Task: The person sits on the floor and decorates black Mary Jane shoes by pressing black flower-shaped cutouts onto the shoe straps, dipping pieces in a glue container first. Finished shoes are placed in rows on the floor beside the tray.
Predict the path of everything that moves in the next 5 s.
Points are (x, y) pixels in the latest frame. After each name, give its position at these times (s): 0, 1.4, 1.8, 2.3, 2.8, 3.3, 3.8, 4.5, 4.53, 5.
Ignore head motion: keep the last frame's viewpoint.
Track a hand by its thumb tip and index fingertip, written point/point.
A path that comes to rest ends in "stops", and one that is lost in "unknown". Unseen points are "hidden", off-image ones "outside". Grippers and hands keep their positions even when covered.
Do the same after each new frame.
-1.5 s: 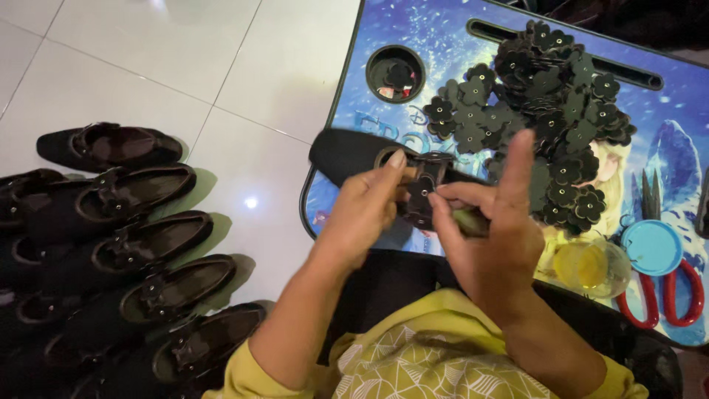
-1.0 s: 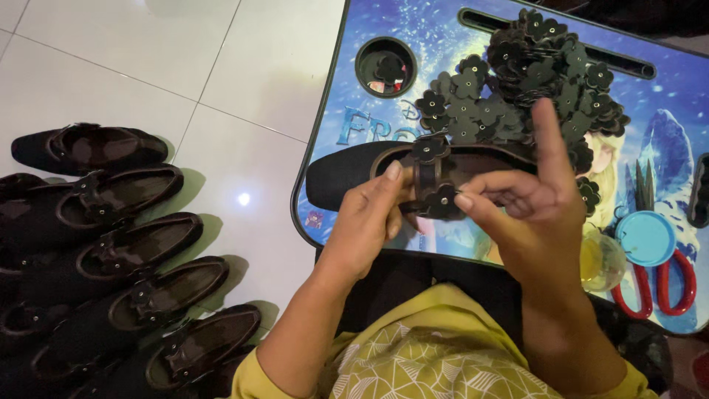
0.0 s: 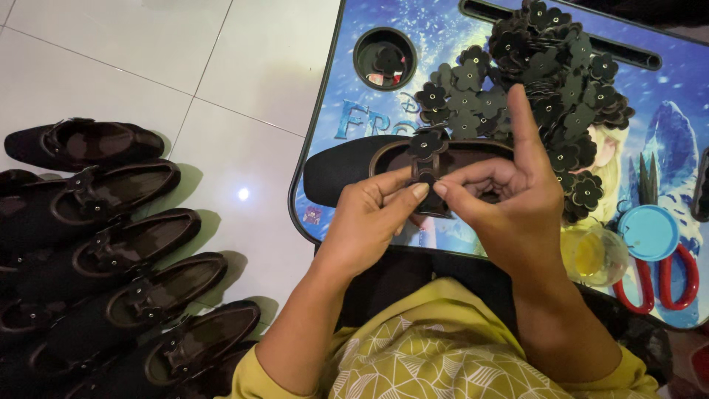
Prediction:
black Mary Jane shoe with flowers: (419, 174) (419, 173) (422, 172) (426, 172) (426, 173) (427, 174) (414, 177) (372, 185) (360, 188) (157, 169)
left hand: (423, 190)/(434, 170) (422, 183)/(428, 181) (427, 183)/(431, 185) (419, 164)/(425, 187) (431, 182)/(434, 171) (435, 189)/(434, 183) (436, 189)/(435, 191) (225, 229)/(130, 237) (211, 235)/(127, 230) outside
right hand: (444, 184)/(520, 94) (431, 200)/(513, 92) (426, 217)/(499, 104) (427, 237)/(478, 110) (428, 216)/(500, 118) (432, 221)/(490, 147) (451, 170)/(437, 125) (444, 164)/(426, 150) (431, 167)/(412, 151) (330, 227)/(307, 177)

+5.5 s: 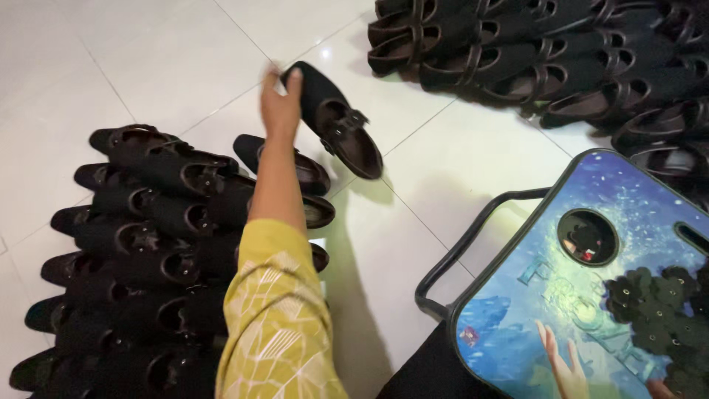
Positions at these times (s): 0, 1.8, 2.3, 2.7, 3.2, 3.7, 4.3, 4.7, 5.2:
black Mary Jane shoe with flowers: (333, 120) (307, 135) stops
plain black Mary Jane shoe: (413, 48) (413, 48) (417, 48) (428, 69) (545, 152) (633, 118) (662, 198) (676, 205) (676, 205)
plain black Mary Jane shoe: (471, 65) (471, 65) (482, 65) (504, 62) (658, 220) (658, 260) stops
left hand: (301, 41)/(261, 34) (475, 46)/(442, 3) (501, 57)/(480, 48) (527, 48)/(499, 45) (699, 219)/(698, 195) outside outside outside outside

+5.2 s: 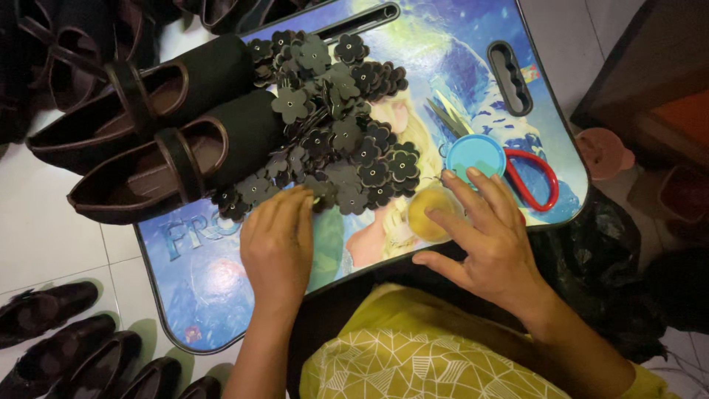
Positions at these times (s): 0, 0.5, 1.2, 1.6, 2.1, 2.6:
black flower cutout: hidden hidden (353, 216) (351, 221) (381, 248) (401, 267)
left hand: (310, 202)/(306, 192) (338, 222)/(328, 203) (358, 229)/(346, 210) (329, 223)/(338, 219) (360, 257)/(361, 231) (383, 282)/(347, 219)
right hand: (420, 258)/(435, 211) (418, 260)/(432, 215) (427, 264)/(453, 236) (457, 290)/(450, 266) (468, 289)/(447, 268) (433, 275)/(406, 261)

